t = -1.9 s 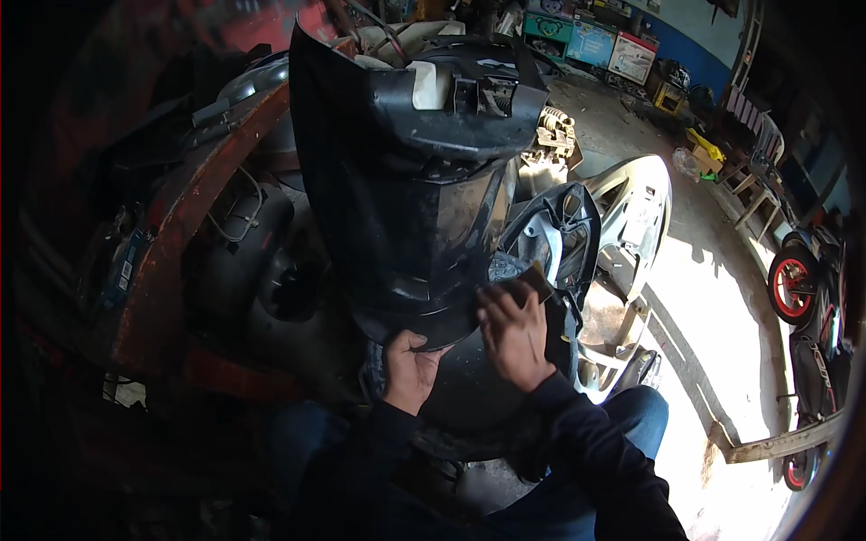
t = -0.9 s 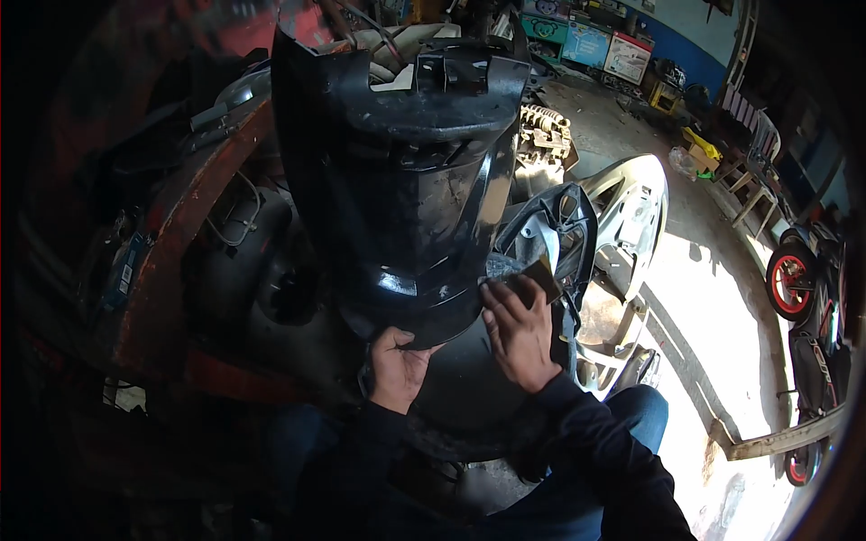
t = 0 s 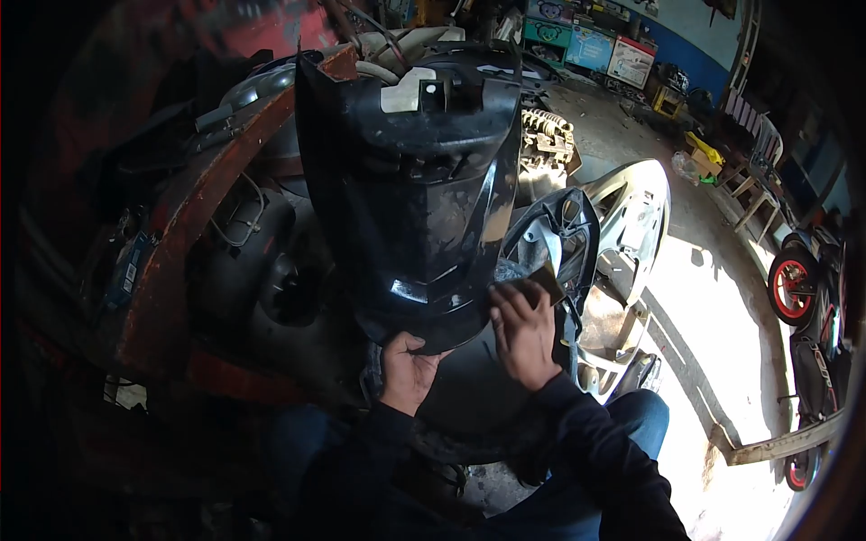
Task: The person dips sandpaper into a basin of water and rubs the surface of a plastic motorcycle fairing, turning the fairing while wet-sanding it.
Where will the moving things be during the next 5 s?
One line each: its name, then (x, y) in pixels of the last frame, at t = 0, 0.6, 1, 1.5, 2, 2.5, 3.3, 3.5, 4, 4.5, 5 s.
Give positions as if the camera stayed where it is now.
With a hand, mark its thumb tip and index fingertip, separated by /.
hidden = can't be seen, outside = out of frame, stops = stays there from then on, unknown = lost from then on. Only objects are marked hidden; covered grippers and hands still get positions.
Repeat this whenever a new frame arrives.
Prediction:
black plastic motorcycle fairing: (414, 203) (420, 212) (417, 214) (416, 210) (422, 200) (422, 191) (425, 199) (423, 207) (430, 262) (428, 286) (429, 291)
folded piece of sandpaper: (539, 283) (510, 302) (504, 303) (506, 306) (506, 311) (523, 300) (533, 289) (527, 295) (513, 320) (510, 334) (484, 355)
left hand: (415, 338)/(432, 313) (424, 339)/(439, 315) (436, 336)/(444, 318) (428, 334)/(438, 311) (429, 334)/(438, 309) (423, 340)/(434, 312) (432, 339)/(440, 315) (437, 340)/(447, 320) (448, 353)/(456, 346) (441, 366)/(451, 365) (445, 365)/(460, 369)
right hand: (488, 324)/(486, 301) (475, 331)/(475, 308) (465, 331)/(462, 312) (474, 329)/(472, 311) (475, 333)/(471, 315) (482, 332)/(481, 309) (481, 323)/(479, 304) (477, 323)/(475, 309) (475, 358)/(472, 342) (478, 364)/(476, 353) (463, 379)/(464, 371)

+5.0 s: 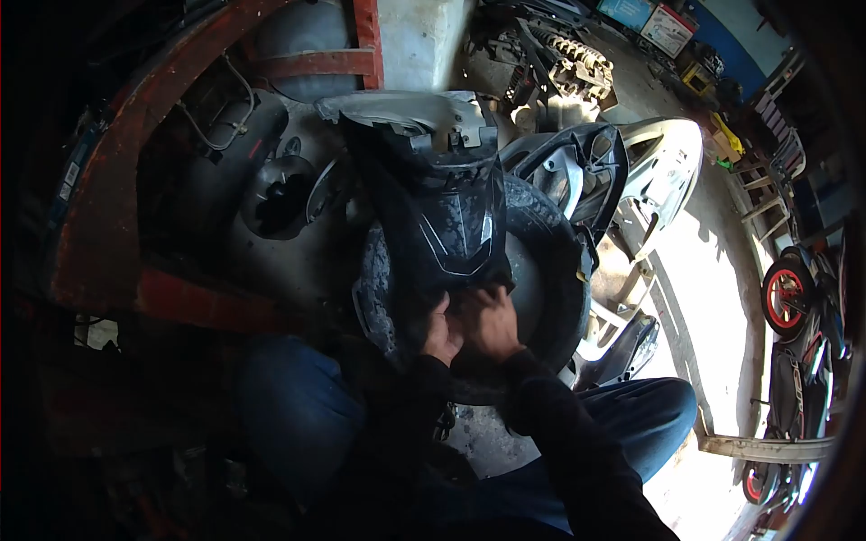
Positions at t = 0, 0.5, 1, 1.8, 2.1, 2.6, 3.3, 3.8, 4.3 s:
black plastic motorcycle fairing: (437, 206) (431, 212) (430, 223) (433, 218) (433, 214) (433, 215) (437, 216) stops
folded piece of sandpaper: (495, 285) (498, 290) (499, 286) (529, 264) (506, 280) (493, 290) (495, 286) stops
right hand: (469, 311)/(470, 301) (480, 307)/(477, 299) (483, 306)/(480, 296) (491, 295)/(488, 284) (481, 308)/(477, 298) (477, 308)/(475, 300) (476, 309)/(474, 299) (485, 304)/(479, 291) (487, 299)/(481, 290)

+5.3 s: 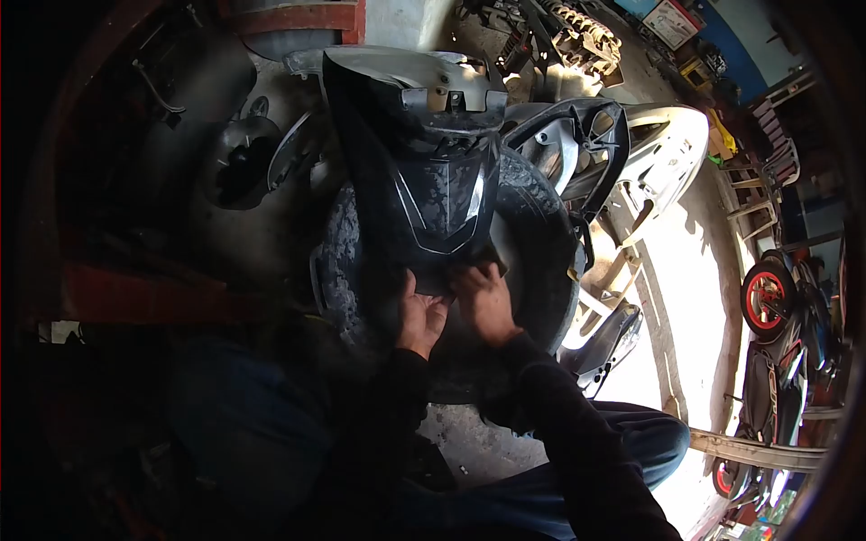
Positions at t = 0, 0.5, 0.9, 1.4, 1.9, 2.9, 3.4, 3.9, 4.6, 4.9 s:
black plastic motorcycle fairing: (425, 176) (422, 180) (422, 187) (421, 204) (429, 193) (419, 185) (415, 187) (413, 179) (388, 181) (393, 178)
folded piece of sandpaper: (490, 264) (496, 256) (486, 263) (474, 272) (520, 264) (522, 252) (513, 258) (496, 276) (505, 253) (490, 267)
left hand: (406, 269)/(435, 262) (410, 272)/(441, 266) (402, 271)/(423, 262) (409, 279)/(426, 277) (402, 272)/(430, 262) (379, 271)/(411, 257) (395, 270)/(420, 253) (428, 286)/(438, 268) (432, 281)/(441, 260) (431, 278)/(442, 261)
right hand: (469, 283)/(463, 274) (469, 281)/(466, 270) (506, 262)/(504, 262) (457, 287)/(455, 276) (475, 286)/(472, 272) (480, 272)/(477, 258) (474, 274)/(471, 258) (464, 295)/(459, 277) (468, 288)/(462, 274) (472, 285)/(465, 271)

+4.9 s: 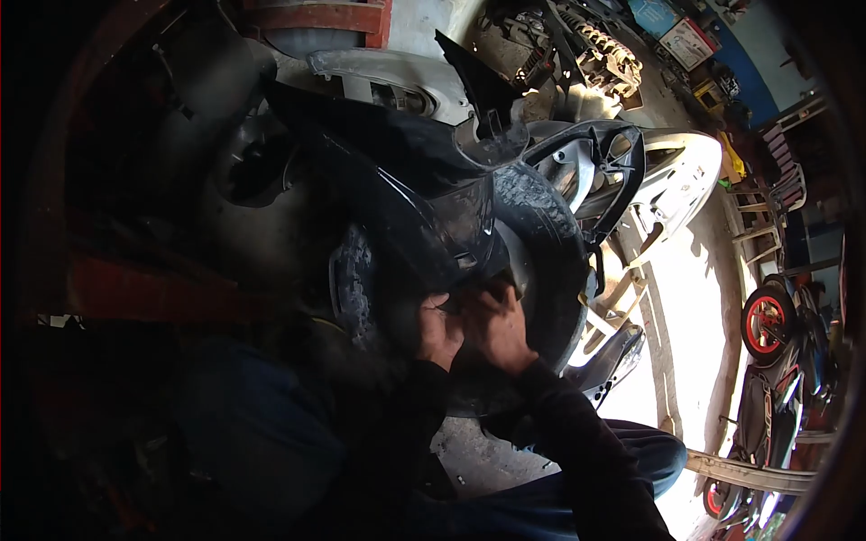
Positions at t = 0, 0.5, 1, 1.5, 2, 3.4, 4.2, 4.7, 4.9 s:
black plastic motorcycle fairing: (413, 189) (415, 186) (424, 177) (428, 166) (422, 170) (421, 180) (417, 181) stops
folded piece of sandpaper: (505, 285) (518, 272) (534, 268) (515, 274) (505, 272) (532, 267) (524, 282) (530, 278) (532, 277)
right hand: (486, 302)/(479, 288) (484, 299)/(479, 283) (486, 303)/(482, 292) (476, 306)/(473, 296) (480, 299)/(475, 288) (500, 275)/(498, 271) (475, 303)/(472, 287) (484, 295)/(483, 279) (487, 289)/(486, 275)

